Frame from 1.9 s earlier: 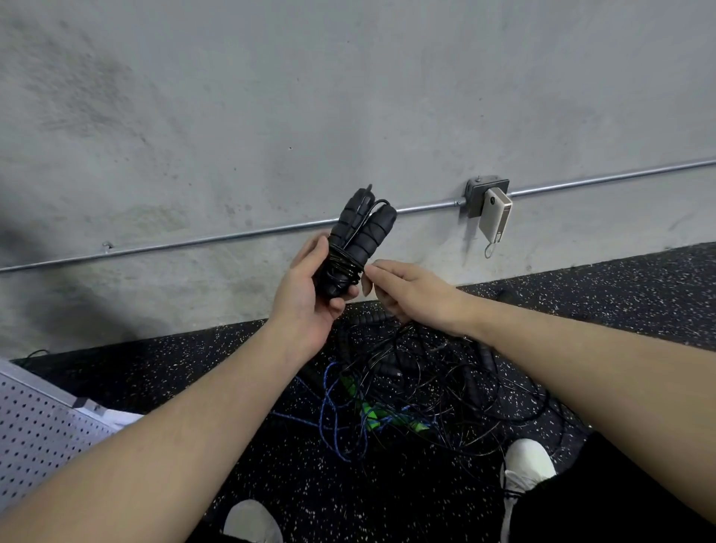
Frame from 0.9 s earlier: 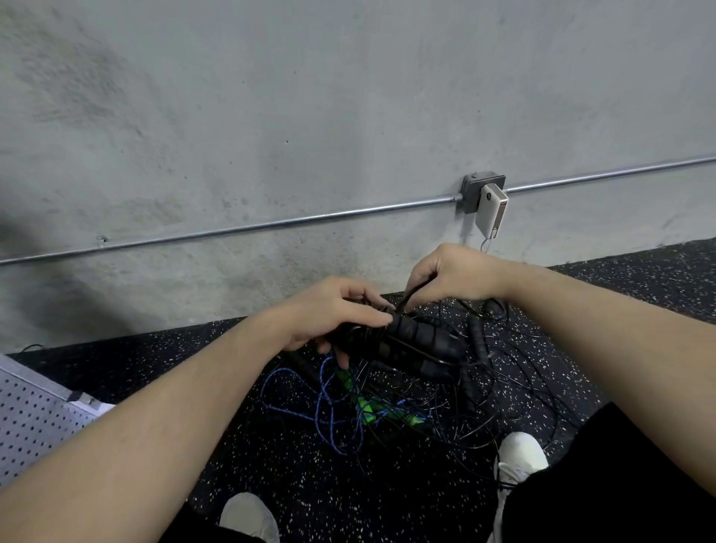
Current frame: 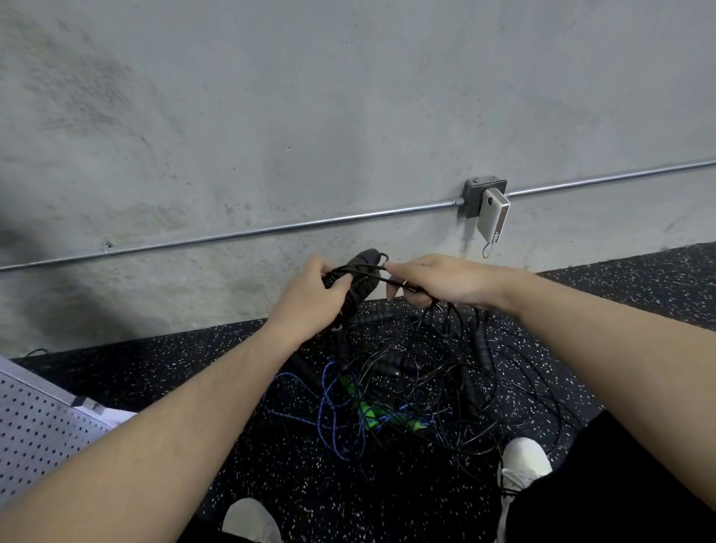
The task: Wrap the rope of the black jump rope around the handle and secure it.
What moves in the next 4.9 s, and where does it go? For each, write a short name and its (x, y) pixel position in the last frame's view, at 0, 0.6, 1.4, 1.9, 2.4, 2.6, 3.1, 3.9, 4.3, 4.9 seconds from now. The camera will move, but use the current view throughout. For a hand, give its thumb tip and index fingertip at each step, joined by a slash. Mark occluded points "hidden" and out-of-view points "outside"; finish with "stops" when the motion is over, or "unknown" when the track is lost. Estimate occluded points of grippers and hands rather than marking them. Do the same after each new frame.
black jump rope with foam handles: (354, 287) (354, 264) (369, 309) (392, 342) (367, 304) (368, 298) (347, 289) (320, 279) stops
left hand: (349, 273)/(340, 277) (338, 246)/(361, 267) (370, 292)/(378, 301) (397, 351)/(392, 335) (375, 301)/(385, 286) (373, 291)/(386, 280) (349, 268)/(359, 257) (322, 259)/(329, 247) (317, 263)/(322, 252) (316, 261)/(321, 251)
right hand: (382, 263)/(387, 300) (379, 282)/(401, 306) (409, 299)/(423, 308) (387, 307)/(396, 311) (397, 294)/(386, 281) (392, 279)/(398, 289) (410, 246)/(402, 251) (401, 290)/(406, 296) (404, 268)/(410, 275) (403, 252)/(403, 262)

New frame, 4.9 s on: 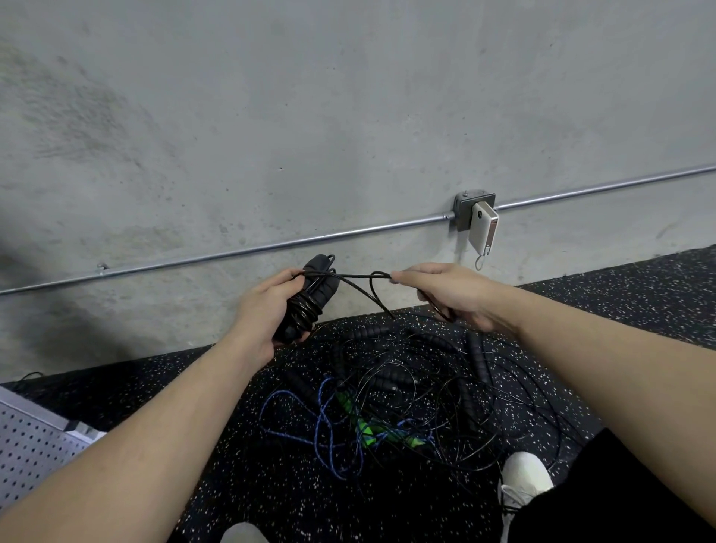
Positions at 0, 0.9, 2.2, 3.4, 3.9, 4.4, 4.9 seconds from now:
black jump rope with foam handles: (307, 301) (310, 305) (340, 301) (384, 339) (358, 308) (364, 298) (367, 328)
left hand: (306, 280)/(311, 270) (309, 286)/(313, 275) (340, 281)/(347, 274) (394, 345)/(392, 318) (361, 287)/(372, 266) (375, 287)/(367, 261) (381, 302)/(374, 281)
right hand: (391, 270)/(392, 279) (402, 258)/(394, 275) (352, 297)/(357, 300) (390, 320)/(389, 303) (388, 301)/(384, 286) (403, 254)/(423, 266) (406, 259)/(414, 238)

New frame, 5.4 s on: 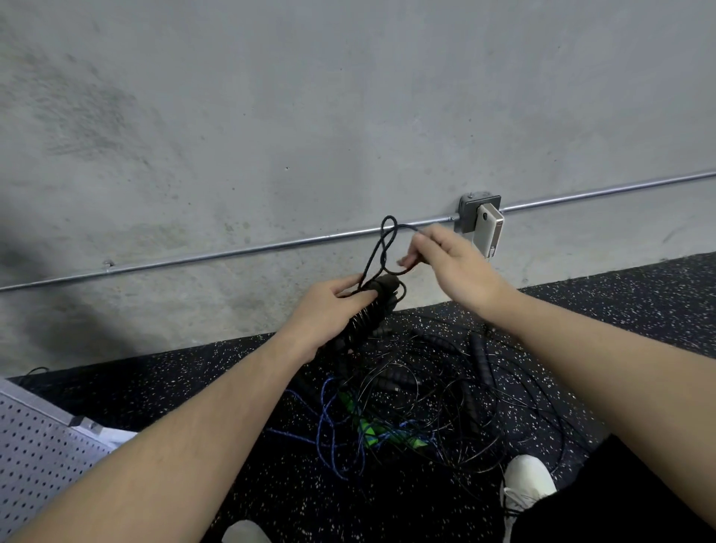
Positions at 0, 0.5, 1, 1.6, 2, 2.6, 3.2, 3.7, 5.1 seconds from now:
black jump rope with foam handles: (367, 313) (340, 293) (361, 294) (379, 294) (364, 288) (364, 285) (363, 281) (371, 280) (338, 296)
left hand: (375, 286)/(370, 268) (345, 278)/(351, 266) (365, 279)/(372, 270) (382, 292)/(392, 277) (366, 275)/(375, 261) (365, 270)/(371, 249) (362, 277)/(368, 258) (371, 279)/(380, 259) (345, 273)/(349, 261)
right hand: (415, 238)/(407, 256) (415, 244)/(436, 275) (400, 252)/(404, 259) (387, 286)/(410, 274) (404, 264)/(413, 270) (416, 280)/(391, 241) (393, 280)/(391, 262) (400, 252)/(393, 253) (429, 282)/(462, 284)

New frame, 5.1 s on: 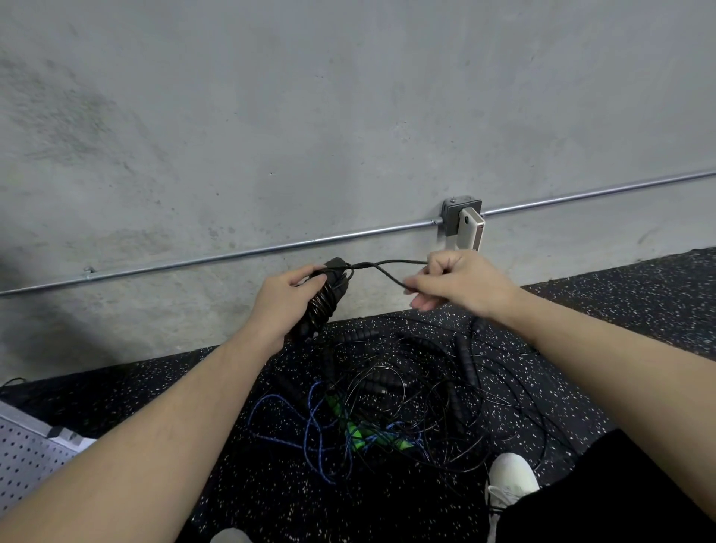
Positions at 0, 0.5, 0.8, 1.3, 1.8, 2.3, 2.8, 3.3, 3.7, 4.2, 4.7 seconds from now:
black jump rope with foam handles: (320, 300) (313, 301) (322, 302) (322, 296) (357, 297) (369, 299) (332, 303) (353, 301) (338, 283) (303, 267) (324, 265)
left hand: (327, 277)/(331, 265) (317, 278)/(321, 265) (330, 280)/(334, 267) (326, 271)/(330, 259) (356, 290)/(364, 282) (366, 299)/(376, 290) (337, 277)/(346, 274) (362, 274)/(364, 273) (327, 259)/(336, 258) (293, 247)/(306, 248) (306, 244)/(326, 240)
right hand: (408, 285)/(440, 287) (392, 285)/(389, 270) (433, 245)/(411, 269) (414, 290)/(404, 314) (374, 266)/(381, 262) (370, 298)/(365, 265) (360, 298)/(387, 316) (372, 292)/(381, 278) (365, 281)/(367, 281) (366, 285)/(397, 299) (395, 290)/(396, 286)

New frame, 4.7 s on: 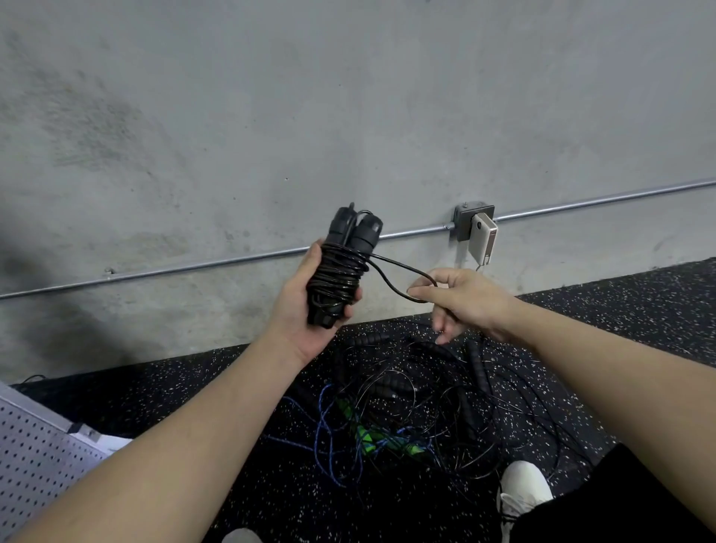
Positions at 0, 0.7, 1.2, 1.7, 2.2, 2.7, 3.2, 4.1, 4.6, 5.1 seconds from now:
black jump rope with foam handles: (340, 269) (411, 358) (395, 341) (386, 320) (398, 299) (401, 296) (398, 303) (393, 298) (368, 307) (371, 307)
left hand: (323, 247)/(342, 244) (417, 358)/(406, 320) (407, 343)/(408, 308) (395, 304)/(400, 269) (401, 302)/(408, 269) (406, 304)/(412, 264) (405, 287)/(409, 257) (403, 284)/(401, 257) (376, 272)/(379, 264) (379, 278)/(379, 250)
right hand: (409, 293)/(410, 290) (407, 323)/(405, 314) (402, 310)/(388, 297) (405, 287)/(397, 281) (407, 274)/(413, 277) (414, 282)/(420, 278) (405, 280)/(405, 274) (407, 276)/(413, 267) (388, 268)/(384, 257) (382, 273)/(385, 275)

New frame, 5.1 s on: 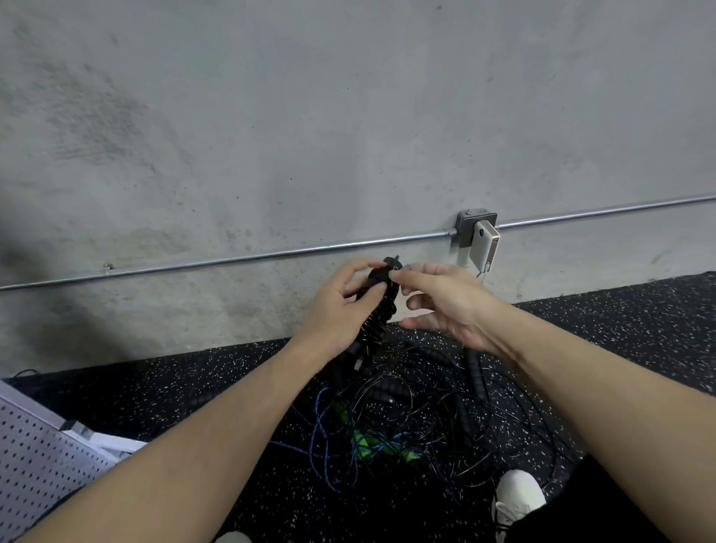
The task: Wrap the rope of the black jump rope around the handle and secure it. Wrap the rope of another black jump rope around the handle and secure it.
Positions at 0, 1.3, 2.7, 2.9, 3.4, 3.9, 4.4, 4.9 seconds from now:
black jump rope with foam handles: (375, 312) (367, 284) (365, 303) (357, 310) (323, 319) (265, 359) (290, 464) outside
left hand: (383, 283)/(385, 256) (380, 299)/(354, 235) (359, 334)/(346, 293) (346, 339)/(337, 302) (334, 352)/(310, 312) (293, 377)/(269, 358) (316, 463)/(287, 460) (312, 523)/(282, 531)
right hand: (387, 278)/(390, 280) (383, 270)/(393, 276) (398, 279)/(414, 282) (379, 286)/(391, 289) (355, 283)/(351, 297) (315, 353)/(315, 352) (330, 422)/(334, 428) (329, 467)/(332, 476)

